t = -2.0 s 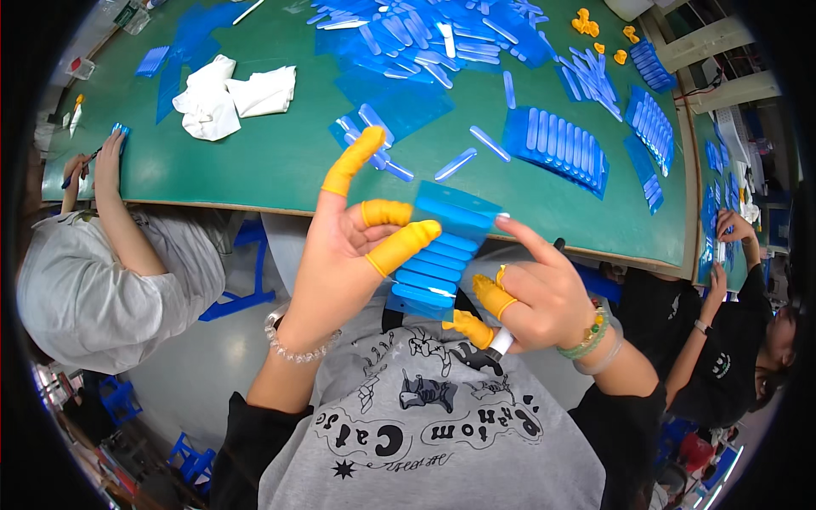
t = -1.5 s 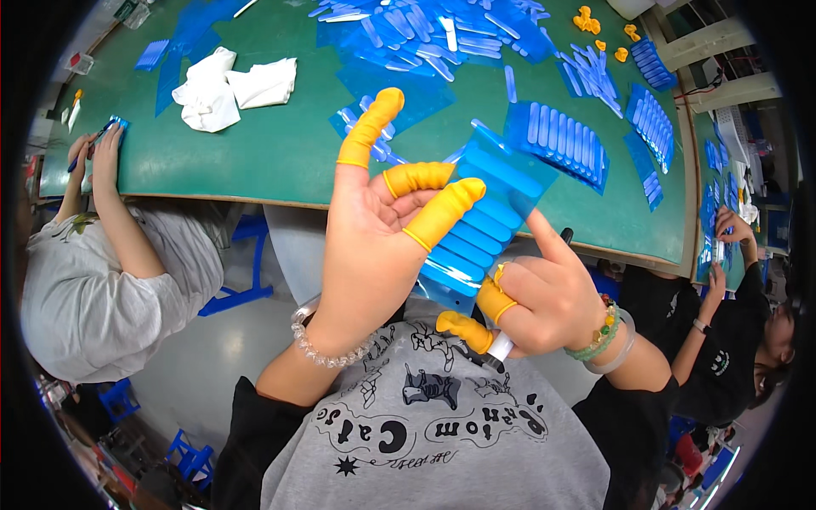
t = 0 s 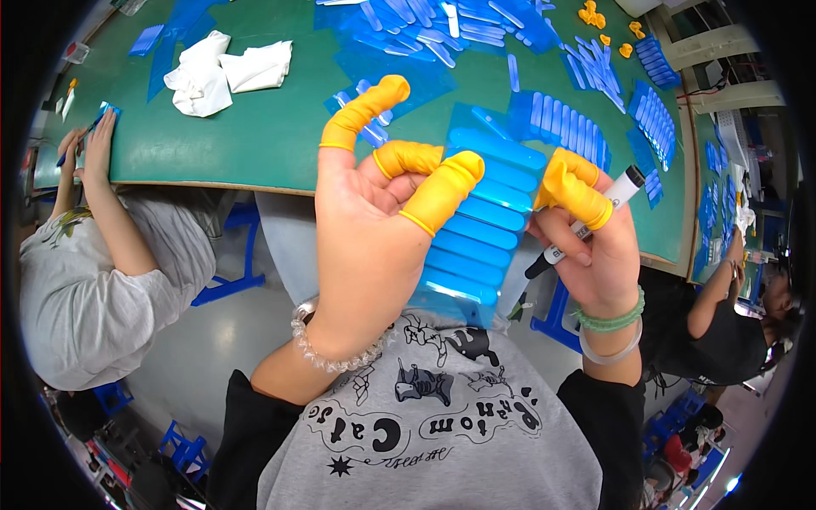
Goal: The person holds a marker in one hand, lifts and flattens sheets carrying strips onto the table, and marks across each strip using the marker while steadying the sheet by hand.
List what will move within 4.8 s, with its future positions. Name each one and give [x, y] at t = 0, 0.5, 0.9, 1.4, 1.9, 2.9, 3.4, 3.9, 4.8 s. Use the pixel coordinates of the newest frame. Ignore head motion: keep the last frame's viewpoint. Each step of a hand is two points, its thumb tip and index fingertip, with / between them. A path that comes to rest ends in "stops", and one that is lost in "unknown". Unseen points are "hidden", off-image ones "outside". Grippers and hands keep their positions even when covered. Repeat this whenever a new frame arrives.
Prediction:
white marker with black cap: [587, 222] [608, 230] [598, 228] [593, 232] [582, 216] [590, 167] [572, 182] [566, 155] [602, 301]
blue film sheet with strips: [479, 217] [486, 222] [489, 225] [485, 224] [491, 228] [511, 212] hidden hidden [531, 214]
left hand: [465, 170]/[404, 90] [475, 177]/[415, 95] [481, 180]/[416, 92] [478, 187]/[415, 92] [493, 203]/[447, 106] [468, 255]/[498, 236] [465, 248]/[497, 232] [468, 249]/[501, 234] [483, 247]/[516, 216]
right hand: [571, 185]/[529, 155] [549, 205]/[545, 150] [543, 208]/[550, 148] [531, 196]/[549, 141] [519, 197]/[534, 138] [537, 129]/[515, 107] [551, 124]/[528, 100] [537, 112]/[511, 97] [564, 261]/[570, 241]

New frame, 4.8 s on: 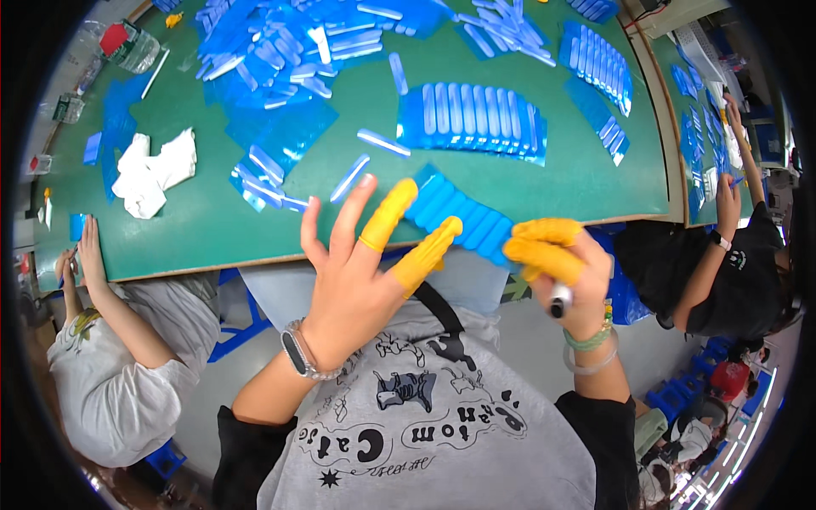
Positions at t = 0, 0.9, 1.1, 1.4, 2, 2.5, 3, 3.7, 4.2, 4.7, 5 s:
white marker with black cap: [560, 296] [592, 117] [667, 117] [650, 95] [648, 88] [656, 89] [662, 100] [531, 123] [556, 180] [526, 276] [611, 187]
blue film sheet with strips: [462, 217] [475, 120] stops
blue film sheet with strips: [597, 64] [597, 64] [597, 64] [586, 71] [585, 74] [586, 66] [591, 60] [409, 169] [428, 181] [425, 197] [427, 198]
left hand: [420, 263]/[439, 227] [437, 158]/[467, 52] [511, 71]/[538, 9] [540, 67]/[545, 25] [554, 46]/[547, 31] [559, 32]/[550, 22] [571, 35]/[559, 21] [344, 185]/[339, 155] [344, 205]/[350, 185] [342, 238]/[362, 221] [425, 286]/[419, 236]
right hand: [509, 259]/[504, 239] [564, 144]/[582, 83] [632, 115]/[645, 84] [621, 102]/[621, 69] [617, 96]/[618, 74] [625, 81]/[622, 73] [645, 73]/[629, 70] [480, 164]/[480, 146] [513, 181]/[496, 157] [508, 242]/[490, 223] [680, 148]/[622, 113]

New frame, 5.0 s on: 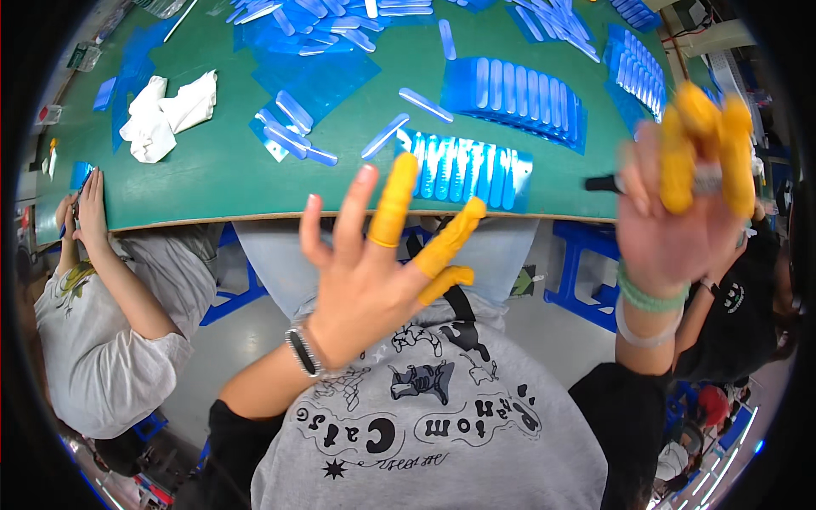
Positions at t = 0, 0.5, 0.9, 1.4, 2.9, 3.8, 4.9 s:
white marker with black cap: [663, 184] [447, 103] [446, 85] [465, 113] [520, 133] [531, 137] [562, 119]
blue film sheet with strips: [464, 172] [440, 182] [455, 176] [443, 181] [451, 171] [459, 169] [464, 169]
left hand: [449, 264]/[452, 210] [426, 238]/[467, 206] [423, 236]/[476, 202] [418, 235]/[474, 202] [421, 232]/[454, 190] [411, 233]/[460, 187] [420, 225]/[477, 187]
right hand: [727, 159]/[682, 115] [409, 29]/[364, 62] [417, 18]/[369, 55] [430, 49]/[383, 68] [479, 71]/[422, 92] [502, 75]/[442, 98] [542, 59]/[491, 80]

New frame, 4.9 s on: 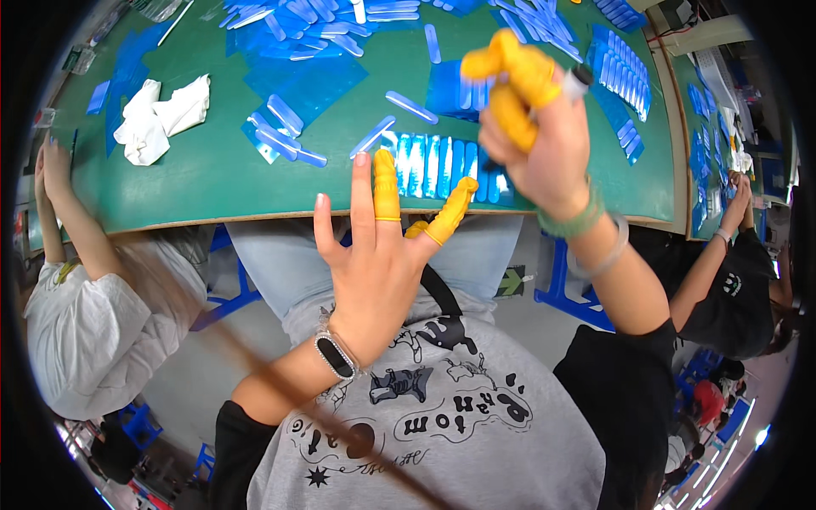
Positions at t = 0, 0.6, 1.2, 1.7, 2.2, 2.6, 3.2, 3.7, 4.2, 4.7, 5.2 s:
white marker with black cap: [542, 115] [558, 100] [629, 210] [682, 113] [666, 111] [671, 113] [676, 113] [664, 108] [583, 111] [602, 155] [600, 244]
blue film sheet with strips: [449, 168] [448, 165] [496, 188] [503, 100] stops
blue film sheet with strips: [621, 74] [621, 74] [621, 74] [621, 74] [609, 77] [613, 70] [621, 69] [576, 75] [452, 127] [461, 143] [446, 163]
left hand: [406, 224]/[461, 185] [400, 223]/[465, 184] [430, 220]/[474, 155] [552, 52]/[578, 21] [578, 69]/[591, 38] [584, 56]/[598, 31] [610, 35]/[602, 27] [545, 34]/[533, 21] [387, 122]/[387, 76] [365, 154]/[384, 135] [348, 188]/[385, 170]
right hand: [522, 58]/[473, 79] [548, 31]/[496, 39] [567, 179]/[569, 153] [652, 104]/[655, 87] [634, 110]/[638, 83] [652, 98]/[644, 84] [664, 92]/[657, 92] [640, 86]/[617, 82] [530, 114]/[524, 108] [550, 153]/[544, 131] [552, 198]/[555, 160]

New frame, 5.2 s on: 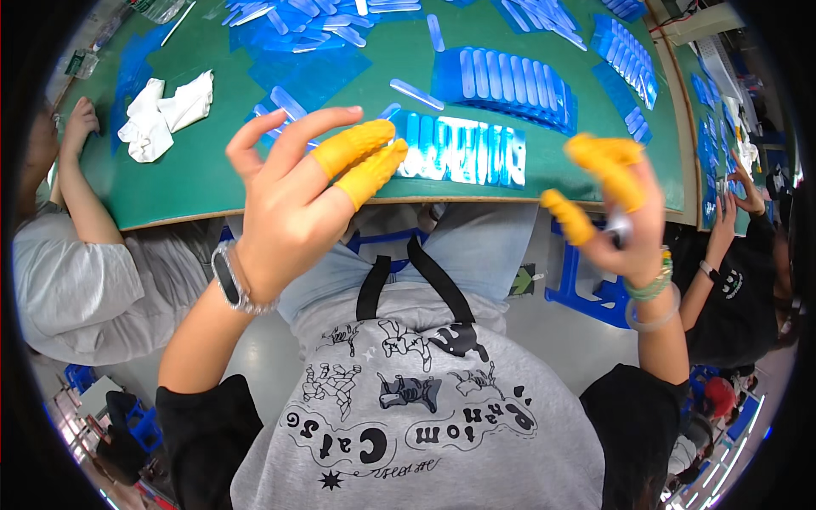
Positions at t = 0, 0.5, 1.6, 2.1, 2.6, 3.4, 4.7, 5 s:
white marker with black cap: [617, 232] [656, 188] [448, 48] [450, 58] [476, 84] [488, 54] [514, 100] [525, 56]
blue film sheet with strips: [456, 150] [461, 158] [460, 162] [445, 170] [430, 176] [461, 155] [445, 152] [457, 153]
left hand: [357, 177]/[394, 158] [432, 240]/[420, 181] [416, 223]/[465, 182] [418, 221]/[463, 183] [419, 221]/[462, 187] [397, 217]/[417, 166] [404, 213]/[450, 164] [407, 210]/[458, 172]
right hand: [566, 186]/[568, 144] [665, 169]/[634, 130] outside/[359, 17] [403, 39]/[353, 55] [452, 32]/[402, 35] [442, 8]/[390, 21] [448, 69]/[399, 85] [469, 13]/[427, 20]

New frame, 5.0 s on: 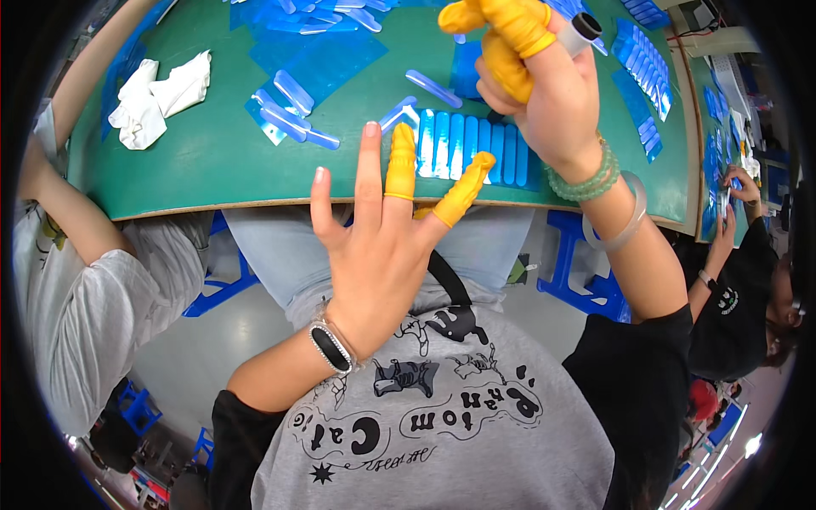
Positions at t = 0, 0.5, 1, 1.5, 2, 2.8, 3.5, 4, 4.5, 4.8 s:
white marker with black cap: [555, 61] [567, 100] [589, 92] [580, 109] [575, 51] [593, 72] [603, 142] [562, 275] [636, 160] [643, 117]
blue film sheet with strips: [467, 149] [466, 148] [482, 148] [471, 140] [471, 139] [464, 138] [460, 140] [479, 185] [536, 114] [531, 78]
left hand: [412, 206]/[467, 170] [408, 204]/[476, 163] [420, 203]/[472, 167] [446, 203]/[472, 168] [447, 202]/[482, 169] [452, 205]/[490, 174] [439, 209]/[486, 174] [451, 228]/[489, 215] [486, 116]/[450, 12] [474, 86]/[476, 4]
right hand: [500, 8]/[452, 10] [529, 49]/[470, 40] [552, 31]/[496, 36] [535, 64]/[477, 55] [536, 4]/[482, 16] [563, 27]/[509, 14] [565, 87]/[506, 81] [529, 240]/[538, 201] [591, 127]/[586, 118] [597, 91]/[597, 78]

